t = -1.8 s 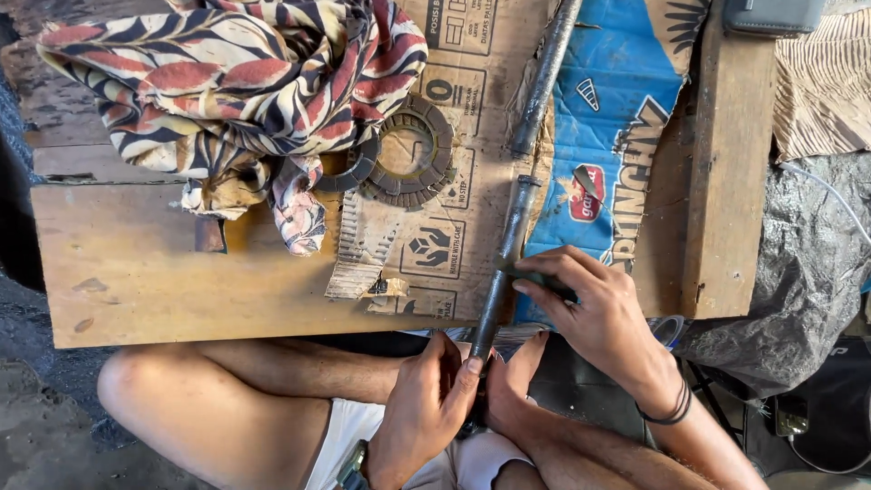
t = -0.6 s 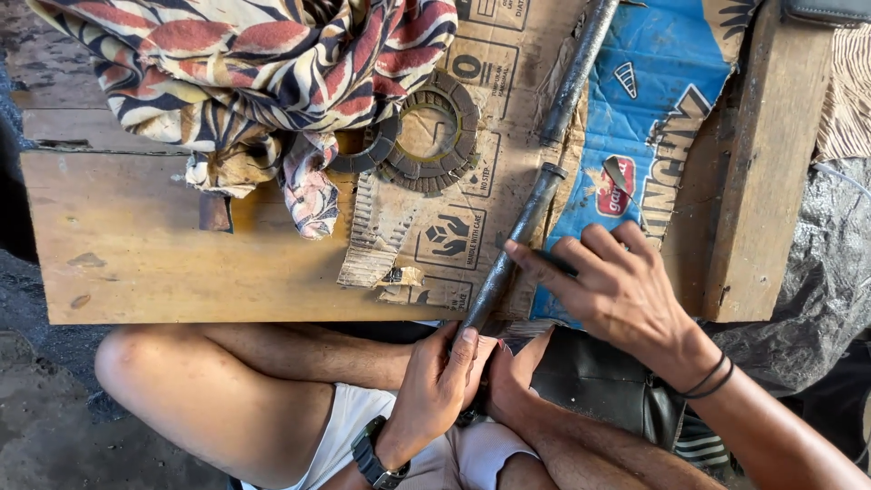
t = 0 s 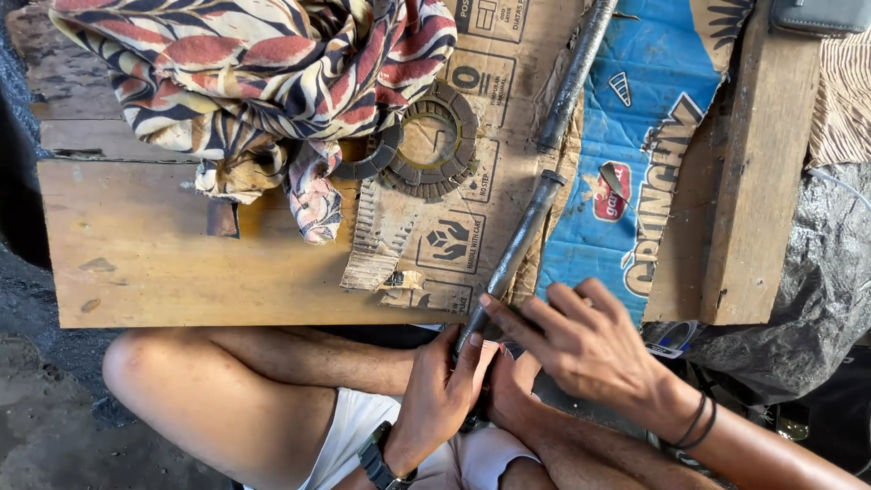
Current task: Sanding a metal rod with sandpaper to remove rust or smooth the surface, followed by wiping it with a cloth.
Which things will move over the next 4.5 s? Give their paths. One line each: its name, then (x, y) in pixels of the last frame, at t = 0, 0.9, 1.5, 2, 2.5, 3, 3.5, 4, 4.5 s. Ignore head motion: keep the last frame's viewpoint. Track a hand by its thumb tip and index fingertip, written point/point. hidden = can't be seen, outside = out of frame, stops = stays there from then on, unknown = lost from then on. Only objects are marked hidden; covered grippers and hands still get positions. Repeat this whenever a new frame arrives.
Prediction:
dark metal rod with flanged end: (506, 268) (508, 265) (516, 289) (514, 298) (513, 298) (518, 292) (520, 284) stops
dark sandpaper strip: (514, 313) (711, 240) (646, 238) stops
brownish sandpaper strip: (612, 180) (612, 180) (612, 180) (614, 176) (639, 210) (627, 213) (556, 261) (543, 263) (542, 248)
left hand: (480, 338)/(484, 356) (477, 319)/(505, 362) (505, 360)/(520, 356) (510, 380)/(523, 364) (515, 378)/(523, 376) (511, 355)/(523, 369) (521, 351)/(524, 368) (524, 346)/(532, 364) (530, 343)/(534, 366)
right hand: (516, 333)/(486, 291) (679, 250)/(691, 231) (650, 251)/(688, 212) (624, 192)/(636, 173) (649, 251)/(642, 261) (682, 270)/(691, 262) (610, 279)/(628, 274) (556, 286)/(564, 264) (538, 259)/(554, 255)

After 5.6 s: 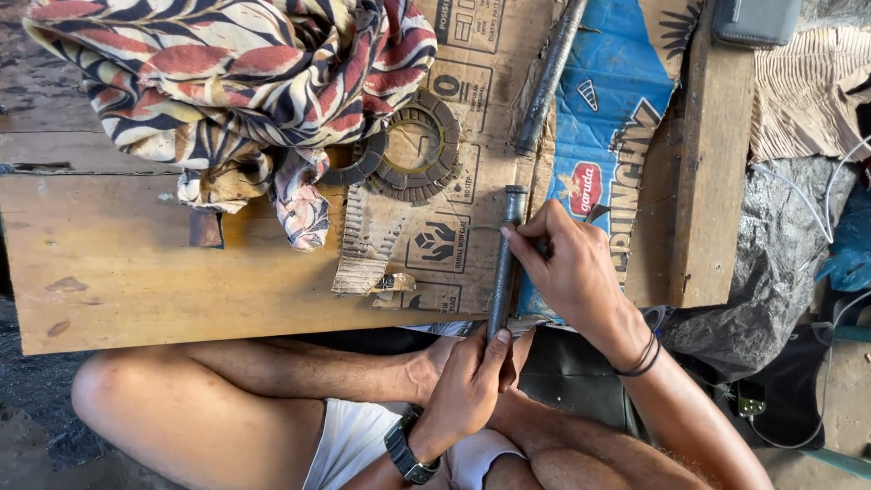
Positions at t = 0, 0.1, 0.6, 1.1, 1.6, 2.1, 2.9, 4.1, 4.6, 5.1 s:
dark metal rod with flanged end: (504, 278) (502, 275) (501, 279) (502, 282) (499, 276) (499, 270) (495, 263) (487, 262) (491, 265) (491, 257)
brownish sandpaper strip: (505, 229) (508, 245) (507, 248) (508, 233) (514, 215) (512, 236) (508, 212) (494, 243) (498, 210) (490, 264)
left hand: (506, 334)/(509, 364) (502, 333)/(508, 361) (502, 336)/(506, 368) (498, 336)/(504, 367) (487, 323)/(497, 360) (489, 321)/(496, 357) (483, 318)/(492, 351) (471, 310)/(481, 346) (479, 327)/(494, 345) (473, 327)/(485, 362)
right hand: (510, 235)/(534, 244) (511, 253)/(535, 260) (510, 255)/(531, 262) (515, 237)/(540, 244) (511, 219)/(533, 230) (504, 235)/(530, 249) (502, 215)/(525, 227) (484, 245)/(509, 257) (496, 212)/(517, 221) (485, 267)/(507, 274)

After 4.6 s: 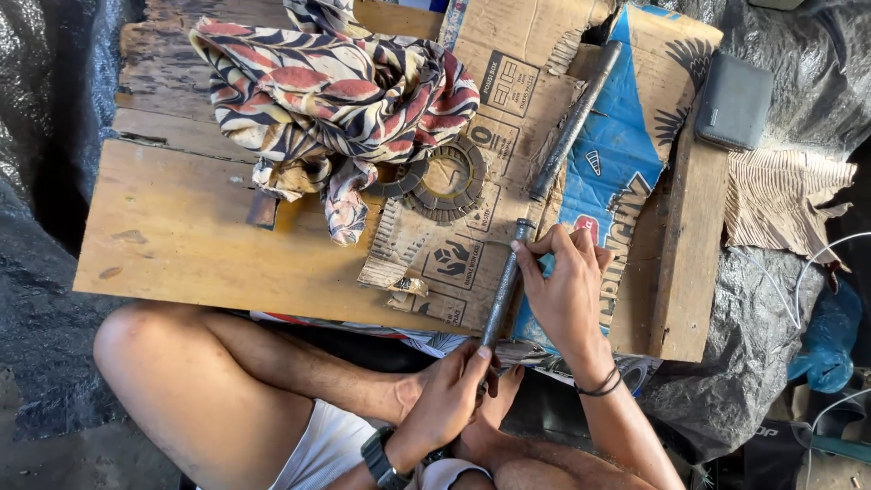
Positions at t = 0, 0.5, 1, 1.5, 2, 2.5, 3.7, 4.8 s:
brownish sandpaper strip: (517, 245) (505, 291) (501, 290) (500, 281) (509, 252) (506, 236) (517, 238) (521, 262)
left hand: (485, 351)/(495, 372) (479, 352)/(485, 387) (473, 348)/(481, 383) (469, 344)/(480, 381) (468, 339)/(478, 378) (464, 339)/(476, 377) (482, 349)/(488, 383) (498, 363)/(497, 382)
right hand: (515, 246)/(533, 257) (499, 293)/(519, 302) (497, 293)/(515, 300) (493, 282)/(510, 292) (505, 255)/(522, 265) (507, 237)/(525, 248) (516, 238)/(534, 251) (514, 259)/(536, 276)

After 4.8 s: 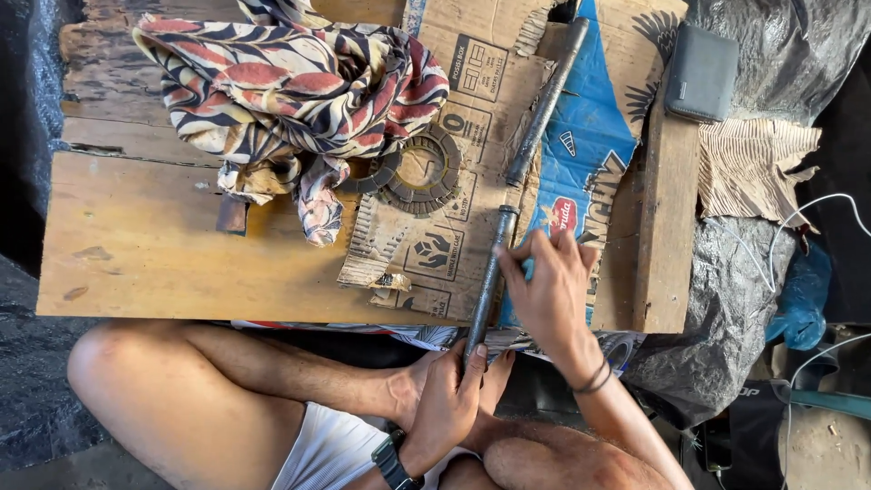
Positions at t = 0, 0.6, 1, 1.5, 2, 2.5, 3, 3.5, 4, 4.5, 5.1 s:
dark metal rod with flanged end: (487, 289) (497, 290) (493, 290) (502, 286) (506, 285) (505, 289) (507, 289) (504, 298) (510, 294) stops
brownish sandpaper strip: (501, 252) (510, 262) (511, 245) (519, 254) (528, 219) (514, 285) (510, 297) (526, 227) (509, 308) (530, 237) (528, 230)
left hand: (486, 352)/(486, 372) (487, 345)/(492, 374) (497, 350)/(501, 369) (495, 337)/(498, 369) (507, 343)/(507, 373) (507, 347)/(508, 369) (511, 348)/(510, 369) (506, 353)/(512, 363) (484, 329)/(495, 373) (491, 334)/(500, 376) (492, 333)/(500, 375)
right hand: (494, 250)/(515, 264) (506, 266)/(523, 276) (509, 244)/(529, 260) (513, 257)/(532, 269) (527, 221)/(546, 233) (506, 289)/(526, 300) (502, 300)/(520, 313) (523, 232)/(544, 242) (505, 314)/(526, 322) (527, 241)/(543, 253) (527, 234)/(544, 247)

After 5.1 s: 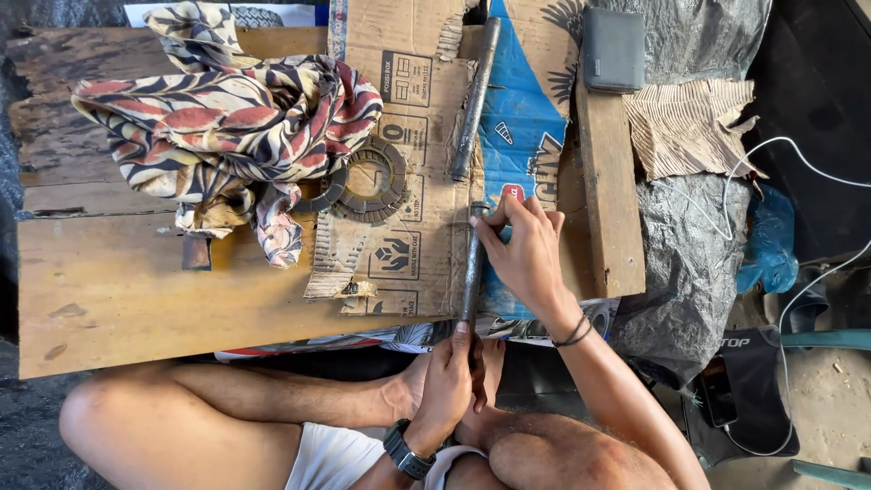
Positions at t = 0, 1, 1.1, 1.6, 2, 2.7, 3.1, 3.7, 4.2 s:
dark metal rod with flanged end: (471, 282) (477, 284) (477, 285) (476, 288) (482, 280) (478, 275) (483, 275) (483, 268) (483, 267)
brownish sandpaper strip: (475, 219) (473, 305) (476, 294) (482, 229) (478, 302) (484, 247) (483, 274) (484, 276) (482, 297)
left hand: (460, 323)/(476, 362) (470, 328)/(484, 366) (469, 329)/(485, 371) (462, 322)/(487, 363) (465, 324)/(481, 358) (464, 319)/(481, 350) (488, 340)/(495, 357) (490, 329)/(489, 356) (493, 326)/(494, 355)
right hand: (475, 223)/(492, 233) (473, 310)/(493, 315) (473, 297)/(494, 306) (480, 232)/(499, 245) (479, 307)/(499, 314) (479, 252)/(496, 262) (475, 276)/(497, 287) (478, 279)/(499, 281) (479, 299)/(499, 301)

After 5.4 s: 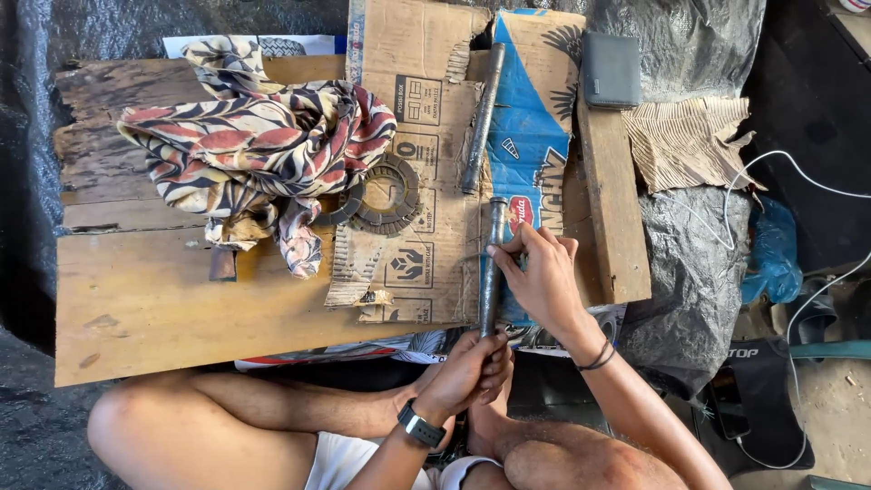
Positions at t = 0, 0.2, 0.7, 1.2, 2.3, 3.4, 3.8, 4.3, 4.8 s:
brownish sandpaper strip: (493, 250) (489, 281) (489, 223) (494, 242) (485, 276) (486, 223) (480, 289) (478, 241) (492, 224)
left hand: (502, 334)/(489, 358) (502, 332)/(496, 355) (503, 331)/(498, 358) (503, 331)/(499, 356) (501, 330)/(504, 353) (499, 326)/(504, 346) (494, 326)/(497, 354) (492, 331)/(495, 360) (498, 341)/(500, 367)
right hand: (491, 254)/(511, 262) (487, 286)/(505, 292) (490, 226)/(507, 234) (491, 243)/(510, 252) (483, 279)/(502, 288) (485, 223)/(498, 212) (480, 295)/(499, 300) (477, 244)/(491, 249) (494, 227)/(510, 232)

